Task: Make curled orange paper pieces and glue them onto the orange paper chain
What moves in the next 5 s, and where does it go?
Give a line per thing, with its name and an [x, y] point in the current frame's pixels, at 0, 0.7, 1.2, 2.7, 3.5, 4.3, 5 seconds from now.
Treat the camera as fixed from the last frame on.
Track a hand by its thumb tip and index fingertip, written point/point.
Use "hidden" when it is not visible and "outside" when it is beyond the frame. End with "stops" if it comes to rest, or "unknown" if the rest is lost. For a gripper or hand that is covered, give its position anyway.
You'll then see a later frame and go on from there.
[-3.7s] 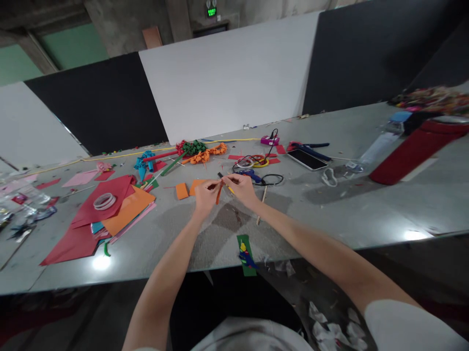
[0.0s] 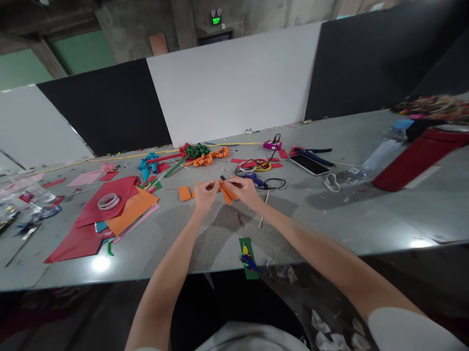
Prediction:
left hand: [218, 181]/[221, 186] [224, 183]/[224, 181] [223, 184]/[227, 182] [224, 188]/[226, 185] stops

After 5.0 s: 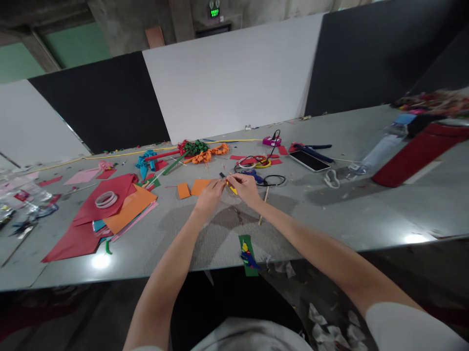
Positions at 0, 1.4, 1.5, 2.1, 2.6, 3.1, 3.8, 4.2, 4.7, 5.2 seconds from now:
small folded orange paper piece: hidden [219, 195] [219, 195] [221, 193] [221, 192] [226, 191] [227, 190] [228, 191] [220, 186] [220, 183]
left hand: [222, 187]/[228, 183] [225, 184]/[225, 185] [225, 184]/[225, 185] [225, 184]/[224, 190] [225, 184]/[224, 187] [225, 188]/[223, 195] [225, 187]/[221, 196] [226, 189]/[226, 194] [219, 179]/[220, 184] [216, 177]/[217, 179]

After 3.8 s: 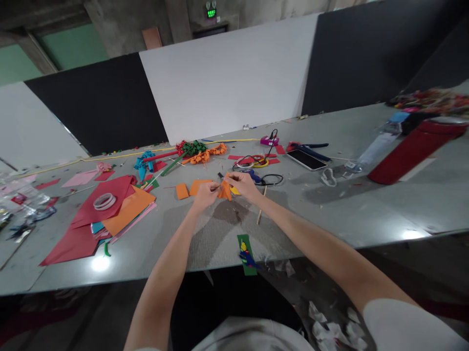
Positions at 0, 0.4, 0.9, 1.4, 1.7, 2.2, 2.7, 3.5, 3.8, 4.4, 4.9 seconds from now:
small folded orange paper piece: [225, 190] [226, 191] [218, 186] [218, 183] [217, 184] [221, 189] [222, 191] [221, 193] [223, 196] [221, 188] [220, 193]
left hand: [224, 187]/[219, 196] [224, 189]/[224, 194] [217, 179]/[218, 184] [214, 178]/[216, 180] [213, 178]/[216, 180] [218, 180]/[220, 183] [220, 181]/[221, 183] [222, 181]/[222, 185] [227, 184]/[223, 191] [220, 188]/[222, 194] [222, 186]/[224, 191]
right hand: [224, 179]/[228, 184] [226, 176]/[228, 183] [219, 183]/[223, 188] [223, 184]/[217, 181] [222, 189]/[214, 183] [220, 183]/[221, 182] [220, 185]/[222, 182] [223, 180]/[222, 182] stops

